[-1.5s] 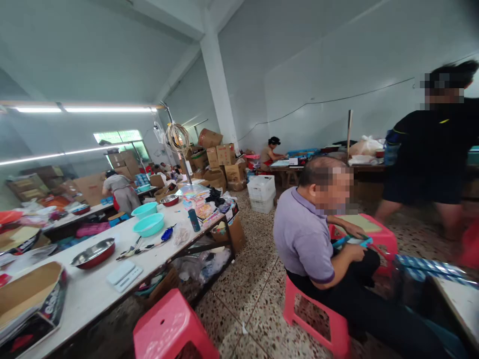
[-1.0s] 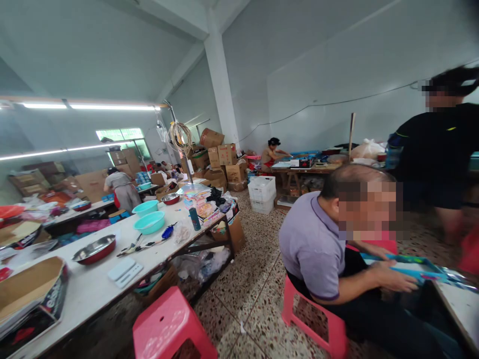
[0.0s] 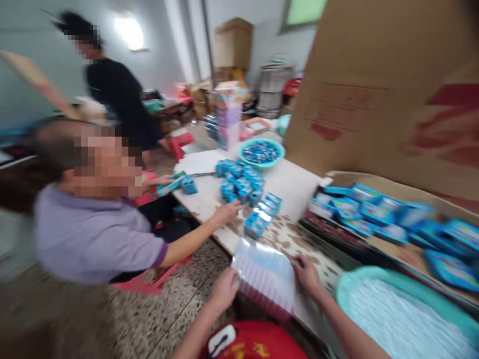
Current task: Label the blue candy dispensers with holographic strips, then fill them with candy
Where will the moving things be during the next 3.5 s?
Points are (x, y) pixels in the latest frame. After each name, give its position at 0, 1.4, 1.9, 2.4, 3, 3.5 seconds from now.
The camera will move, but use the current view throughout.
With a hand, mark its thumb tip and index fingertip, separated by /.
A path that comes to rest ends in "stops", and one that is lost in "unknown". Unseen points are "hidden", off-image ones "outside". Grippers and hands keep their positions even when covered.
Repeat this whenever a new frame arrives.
holographic sticker sheet: (263, 277) (275, 246) stops
holographic strip: hidden hidden (301, 246) (286, 227) (266, 220) (267, 222)
left hand: (236, 284)/(240, 278) (255, 198)/(258, 196) (246, 231)/(250, 221) (246, 214)/(250, 214) (262, 216)/(260, 215) (256, 219)/(258, 216)

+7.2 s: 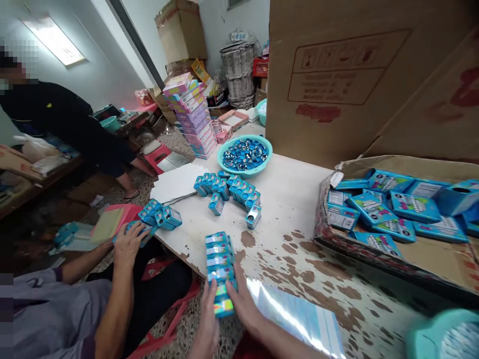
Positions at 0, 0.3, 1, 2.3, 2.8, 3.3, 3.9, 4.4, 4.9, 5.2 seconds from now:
holographic sticker sheet: (296, 319) (296, 319) (297, 320) (296, 329) (292, 323) stops
tray of blue candy dispensers: (221, 272) (200, 221) (204, 226) stops
tray of blue candy dispensers: (136, 229) (136, 229) (136, 229) (136, 229) (136, 229) (220, 257) (303, 263) (299, 251) stops
holographic strip: hidden hidden hidden (301, 319) (300, 303) (313, 310) (329, 319) (296, 321) (310, 311) (299, 284)
right hand: (228, 277)/(234, 260) (202, 244)/(205, 229) (324, 316)/(317, 297) (316, 321)/(310, 318) (321, 324)/(318, 324) unknown

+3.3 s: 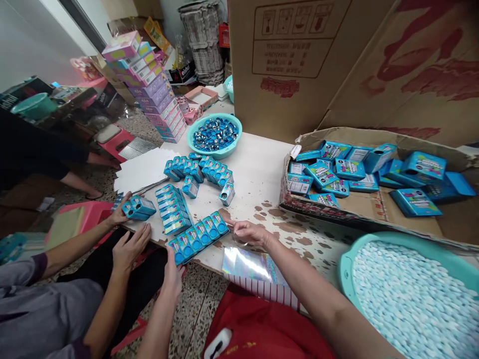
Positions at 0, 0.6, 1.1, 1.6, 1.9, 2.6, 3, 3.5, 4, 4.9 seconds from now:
tray of blue candy dispensers: (198, 237) (267, 226) (264, 218) stops
holographic strip: (274, 261) (286, 264) (262, 272) (273, 262) (266, 244) (271, 244) stops
left hand: (168, 247)/(179, 245) (241, 207)/(239, 208) (252, 188)/(248, 186) (268, 261)/(268, 265) (260, 245)/(258, 244) (256, 253)/(255, 253) (267, 260)/(266, 267) (266, 258)/(267, 264) (259, 240)/(258, 236) (263, 265)/(264, 268)

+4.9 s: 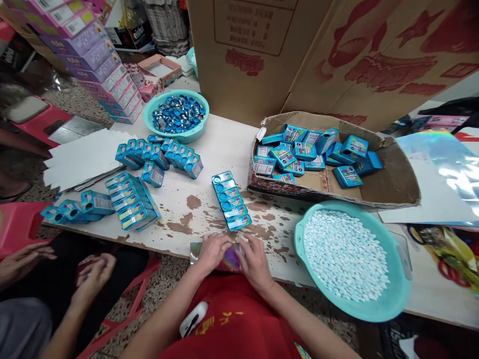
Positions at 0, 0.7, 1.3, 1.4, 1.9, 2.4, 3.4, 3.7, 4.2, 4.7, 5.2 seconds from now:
holographic strip: hidden (234, 227) (229, 203) (230, 203) (233, 204) (233, 204) hidden hidden hidden hidden hidden
holographic strip: hidden hidden hidden hidden hidden hidden (226, 218) (224, 195) (229, 194) stops
left hand: (231, 245)/(232, 247) (232, 232)/(233, 237) (222, 211)/(222, 209) (221, 213)/(221, 211) (222, 242)/(222, 247) (220, 240)/(221, 247) (222, 217)/(223, 216) (216, 196)/(216, 195) (218, 222)/(218, 223) (219, 238)/(218, 245) (219, 238)/(219, 245)
right hand: (242, 250)/(239, 240) (238, 225)/(238, 228) (235, 199)/(240, 200) (238, 197)/(242, 199) (232, 255)/(227, 241) (233, 248)/(231, 242) (233, 212)/(234, 215) (230, 192)/(232, 192) (245, 207)/(243, 201) (227, 255)/(222, 242) (228, 250)/(225, 238)

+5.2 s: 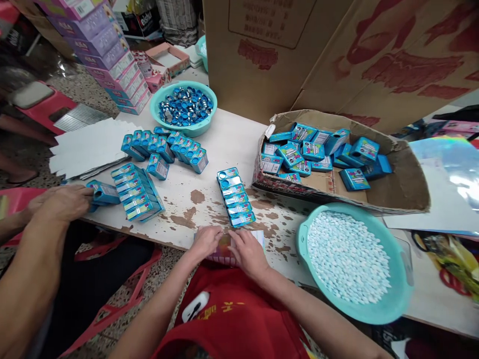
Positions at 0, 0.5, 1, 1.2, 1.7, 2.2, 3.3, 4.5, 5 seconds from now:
tray of blue candy dispensers: (236, 197) (236, 197) (236, 197) (236, 197) (236, 197) (236, 197) (236, 197) (214, 205) (104, 190)
holographic strip: hidden hidden (232, 211) (228, 186) (230, 181) (232, 181) hidden hidden hidden
left hand: (223, 233)/(222, 239) (222, 230)/(221, 238) (227, 210)/(229, 212) (220, 186)/(221, 184) (219, 193)/(219, 192) (218, 233)/(216, 239) (218, 182)/(219, 178) (198, 196)/(203, 190) unknown
right hand: (231, 245)/(229, 234) (233, 254)/(233, 255) (239, 205)/(241, 208) (234, 182)/(236, 185) (243, 180)/(242, 174) (222, 249)/(222, 232) (232, 176)/(233, 179) unknown

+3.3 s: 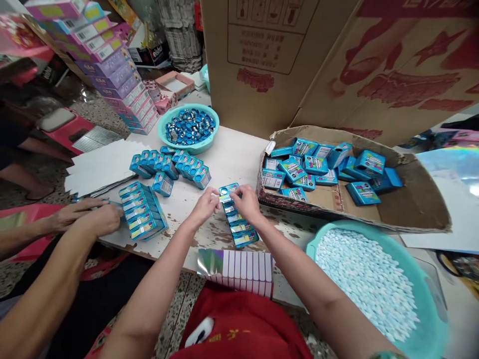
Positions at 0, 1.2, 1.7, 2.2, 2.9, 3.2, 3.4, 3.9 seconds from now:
holographic sticker sheet: (236, 271) (236, 271) (236, 271) (236, 282) (231, 270) (230, 291) (222, 305) (223, 356)
tray of blue candy dispensers: (239, 215) (214, 226) (110, 212) (115, 208) stops
left hand: (219, 201)/(220, 197) (199, 218)/(204, 210) unknown

